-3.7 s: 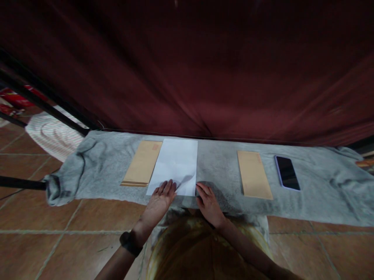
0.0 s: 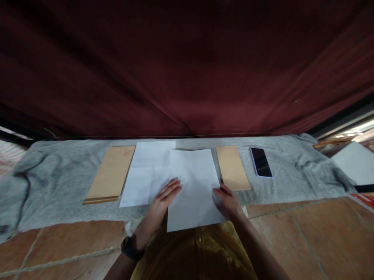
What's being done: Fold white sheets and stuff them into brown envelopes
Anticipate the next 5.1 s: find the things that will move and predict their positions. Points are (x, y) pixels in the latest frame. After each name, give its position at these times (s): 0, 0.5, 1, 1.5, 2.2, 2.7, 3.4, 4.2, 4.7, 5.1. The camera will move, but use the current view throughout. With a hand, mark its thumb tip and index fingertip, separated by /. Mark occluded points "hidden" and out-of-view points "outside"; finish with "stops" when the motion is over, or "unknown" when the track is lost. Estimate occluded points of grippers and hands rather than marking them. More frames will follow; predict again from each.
white paper sheet: (193, 187) (195, 186) (195, 178) (194, 169) stops
left hand: (172, 196)/(183, 189) (171, 198)/(182, 191) (175, 185)/(175, 178) (176, 179)/(169, 167) (176, 180)/(173, 171) (175, 179)/(173, 169) (192, 188)/(194, 175) (185, 189)/(181, 174) (195, 179)/(196, 166) (196, 175)/(193, 163)

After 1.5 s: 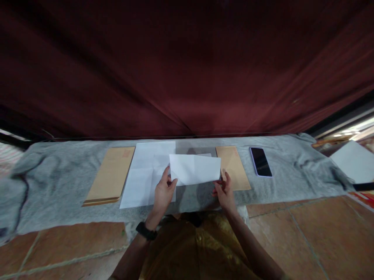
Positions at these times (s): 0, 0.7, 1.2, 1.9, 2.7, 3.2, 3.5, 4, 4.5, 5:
white paper sheet: (195, 170) (193, 169) (193, 169) (194, 169) (193, 168) (193, 169) (194, 169) (192, 169) (193, 169) (193, 161)
left hand: (176, 180)/(169, 167) (176, 180)/(173, 172) (176, 179)/(173, 169) (192, 189)/(194, 175) (185, 189)/(181, 175) (195, 180)/(196, 167) (196, 175)/(193, 163) (177, 178)/(171, 166) (175, 176)/(169, 168) (180, 172)/(177, 173)
right hand: (216, 184)/(225, 173) (208, 189)/(202, 179) (199, 192)/(197, 181) (193, 182)/(191, 173) (204, 179)/(203, 168) (204, 179)/(204, 169) (204, 180)/(204, 169) (206, 179)/(209, 166) (206, 179)/(208, 167) (219, 177)/(222, 166)

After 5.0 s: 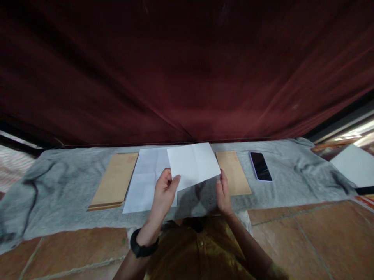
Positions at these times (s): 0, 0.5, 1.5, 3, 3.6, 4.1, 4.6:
white paper sheet: (194, 166) (192, 173) (192, 191) (191, 177) stops
left hand: (181, 176)/(178, 177) (170, 162)/(166, 158) (181, 184)/(172, 174) (173, 192)/(171, 191) (173, 188)/(170, 193) (179, 185)/(177, 178) (191, 191)/(192, 178)
right hand: (219, 182)/(222, 170) (228, 177)/(219, 171) (214, 198)/(213, 194) (210, 186)/(209, 188) (209, 186)/(208, 176) (195, 190)/(194, 181) (197, 186)/(195, 177)

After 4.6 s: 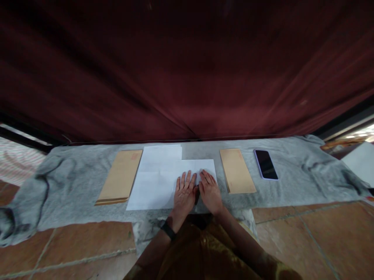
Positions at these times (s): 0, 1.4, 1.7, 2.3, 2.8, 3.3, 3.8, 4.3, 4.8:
left hand: (194, 188)/(195, 175) (195, 175)/(193, 163) (187, 175)/(185, 164) unknown
right hand: (200, 183)/(198, 174) (201, 176)/(201, 166) unknown

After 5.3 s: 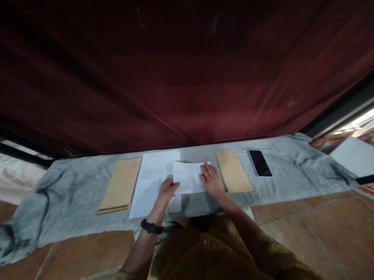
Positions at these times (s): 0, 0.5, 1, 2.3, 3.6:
white paper sheet: (192, 177) (178, 171) (198, 184) (197, 190) (196, 179)
left hand: (180, 184)/(177, 185) (179, 189)/(174, 188) (191, 200)/(190, 198) (185, 207)/(186, 203) (183, 186)/(182, 191)
right hand: (202, 176)/(202, 167) (212, 182)/(211, 176) (209, 185)/(207, 186) (216, 197)/(210, 188) (211, 185)/(209, 178)

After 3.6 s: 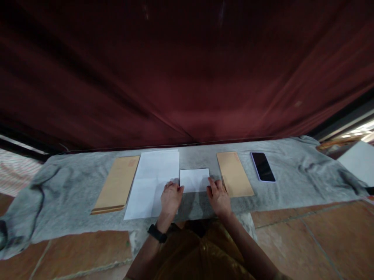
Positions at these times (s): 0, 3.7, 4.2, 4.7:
left hand: (181, 187)/(180, 193) (208, 201)/(208, 187) stops

